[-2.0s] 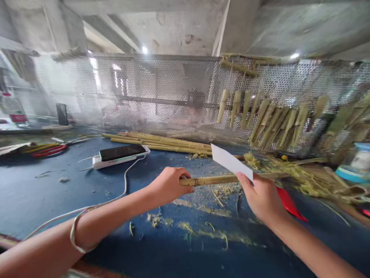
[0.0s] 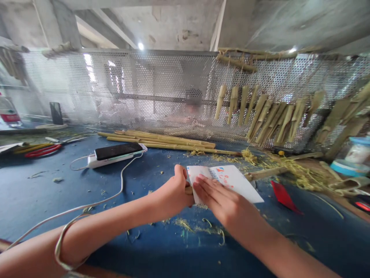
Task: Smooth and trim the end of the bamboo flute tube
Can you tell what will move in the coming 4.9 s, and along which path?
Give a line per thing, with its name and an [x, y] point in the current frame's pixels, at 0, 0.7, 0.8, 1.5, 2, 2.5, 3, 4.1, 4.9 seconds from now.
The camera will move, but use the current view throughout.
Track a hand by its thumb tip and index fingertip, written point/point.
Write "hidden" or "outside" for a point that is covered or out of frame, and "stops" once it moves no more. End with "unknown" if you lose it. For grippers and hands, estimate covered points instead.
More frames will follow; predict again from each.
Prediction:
bamboo flute tube with holes: [249, 178] [254, 175] [252, 177] [228, 178] [221, 175] [219, 172] [225, 171] [224, 172] [214, 173]
white sandpaper sheet: [224, 183] [231, 178] [226, 178] [224, 164] [218, 164] [227, 164] [248, 162] [226, 164] [223, 166]
left hand: [199, 198]/[186, 179] [198, 200]/[187, 183] [199, 201]/[187, 182] [192, 190]/[185, 176] [180, 194]/[188, 185] [197, 182]/[187, 179] [196, 179]/[187, 179] stops
right hand: [216, 191]/[197, 181] [215, 191]/[199, 181] [215, 193]/[198, 183] [235, 171]/[220, 158] [224, 167]/[216, 166] [231, 168]/[221, 163] [246, 166]/[234, 161] [240, 171]/[228, 163] [231, 178]/[216, 169]

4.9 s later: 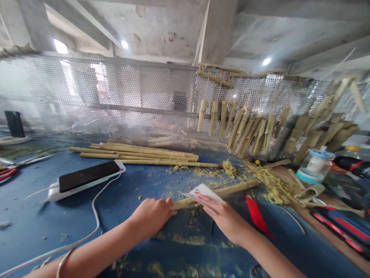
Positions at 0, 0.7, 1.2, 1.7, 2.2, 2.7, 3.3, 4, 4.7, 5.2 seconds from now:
bamboo flute tube with holes: [195, 201] [199, 197] [202, 197] [194, 195] [188, 198] [186, 200] [185, 192] [179, 203] [179, 198] [175, 200]
white sandpaper sheet: [203, 194] [236, 180] [216, 187] [224, 180] [206, 188] [206, 193] [220, 185] [204, 197] [246, 173] [240, 179]
left hand: [175, 210]/[169, 209] [175, 209]/[168, 209] [177, 208]/[168, 209] [164, 201]/[156, 202] [159, 210]/[150, 216] [160, 209]/[150, 217] [183, 194]/[171, 193] [177, 208]/[169, 209] [172, 201]/[169, 201] [175, 203]/[166, 205]
right hand: [211, 207]/[197, 197] [241, 185]/[232, 181] [230, 194]/[217, 185] [228, 183]/[219, 177] [218, 196]/[205, 185] [225, 199]/[207, 187] [228, 196]/[212, 182] [226, 204]/[205, 191] [257, 184]/[247, 171] [259, 186]/[247, 178]

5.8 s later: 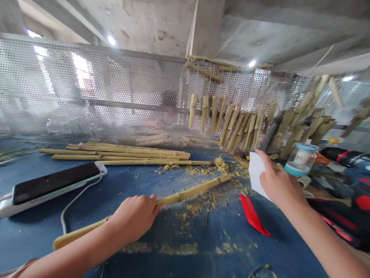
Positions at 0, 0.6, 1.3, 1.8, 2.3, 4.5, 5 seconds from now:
bamboo flute tube with holes: [161, 202] [164, 190] [149, 193] [158, 211] [169, 217] [177, 207] [180, 208]
white sandpaper sheet: [260, 176] [247, 182] [227, 182] [213, 181] [215, 180] [258, 170] [261, 168]
red utility knife: [253, 215] [253, 215] [262, 195] [265, 187] stops
left hand: [159, 204]/[151, 209] [162, 191]/[151, 207] [156, 179]/[155, 196] [169, 208]/[168, 216] [174, 225]/[166, 231] [169, 215]/[159, 229] [170, 215]/[160, 230]
right hand: [265, 172]/[258, 153] [269, 192]/[241, 163] unknown

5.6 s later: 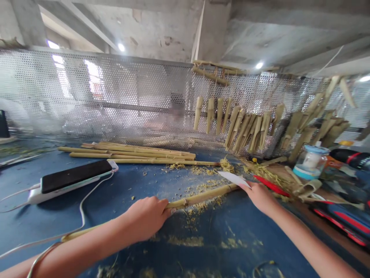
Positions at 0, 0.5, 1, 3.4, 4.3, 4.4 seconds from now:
bamboo flute tube with holes: [170, 207] [169, 207] [165, 206] [194, 178] stops
white sandpaper sheet: [235, 180] [230, 182] [226, 182] [221, 180] [214, 189] [215, 189]
plain bamboo tube: hidden hidden hidden [150, 151] [173, 135] [182, 140]
left hand: [169, 208]/[162, 212] [170, 209]/[162, 212] [159, 211]/[164, 211] [170, 156]/[168, 153] [201, 143]/[211, 140] [209, 149]/[218, 147]
right hand: [243, 182]/[241, 182] [245, 184]/[235, 179] [235, 183]/[227, 183] [234, 185]/[223, 181] [224, 191]/[213, 188] [224, 192]/[213, 188]

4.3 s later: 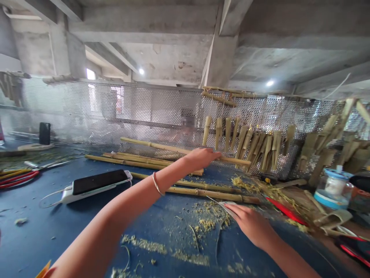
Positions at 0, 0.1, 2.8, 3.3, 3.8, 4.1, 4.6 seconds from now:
bamboo flute tube with holes: [199, 193] [199, 193] [199, 193] [202, 193] [186, 202] [176, 207] [174, 206]
white sandpaper sheet: [223, 207] [224, 207] [229, 207] [231, 199] [243, 193] [242, 198] [233, 204]
plain bamboo tube: [185, 151] [192, 156] [177, 176] [172, 174] stops
left hand: [210, 159]/[220, 158] [218, 166]/[227, 165] [205, 181]/[205, 176] [201, 198]/[195, 193] [180, 206]/[182, 202] [177, 211]/[172, 206] [169, 215]/[163, 207]
right hand: [234, 211]/[223, 206] [234, 212]/[222, 206] [240, 213]/[226, 206] [244, 206]/[235, 201] [252, 202]/[244, 194] [248, 202]/[239, 196] [234, 212]/[224, 201]

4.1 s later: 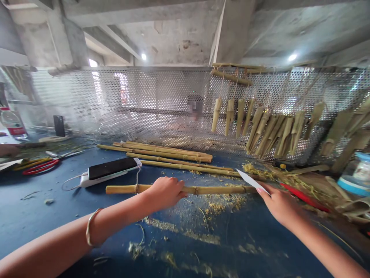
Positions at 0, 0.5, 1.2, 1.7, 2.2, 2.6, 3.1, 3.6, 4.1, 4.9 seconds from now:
bamboo flute tube with holes: [185, 190] [182, 192] [195, 200] [185, 198] [184, 196] [184, 197] [183, 197] [181, 197] stops
white sandpaper sheet: [253, 182] [242, 188] [230, 192] [218, 194] [230, 189] [236, 189] [241, 182] [253, 175] [242, 182] [251, 181]
left hand: [185, 194]/[180, 190] [178, 197]/[172, 190] [185, 205]/[177, 200] [172, 197]/[178, 196] [178, 198]/[174, 196] [177, 198]/[174, 198] [177, 197]/[173, 200] [177, 196]/[173, 198] stops
right hand: [260, 186]/[250, 180] [243, 195]/[233, 185] [238, 207]/[216, 189] [236, 205]/[215, 189] [246, 200]/[225, 185] [248, 201]/[227, 185] [251, 195]/[234, 183] [258, 182]/[251, 179] [251, 186]/[240, 181] [257, 190]/[242, 183]

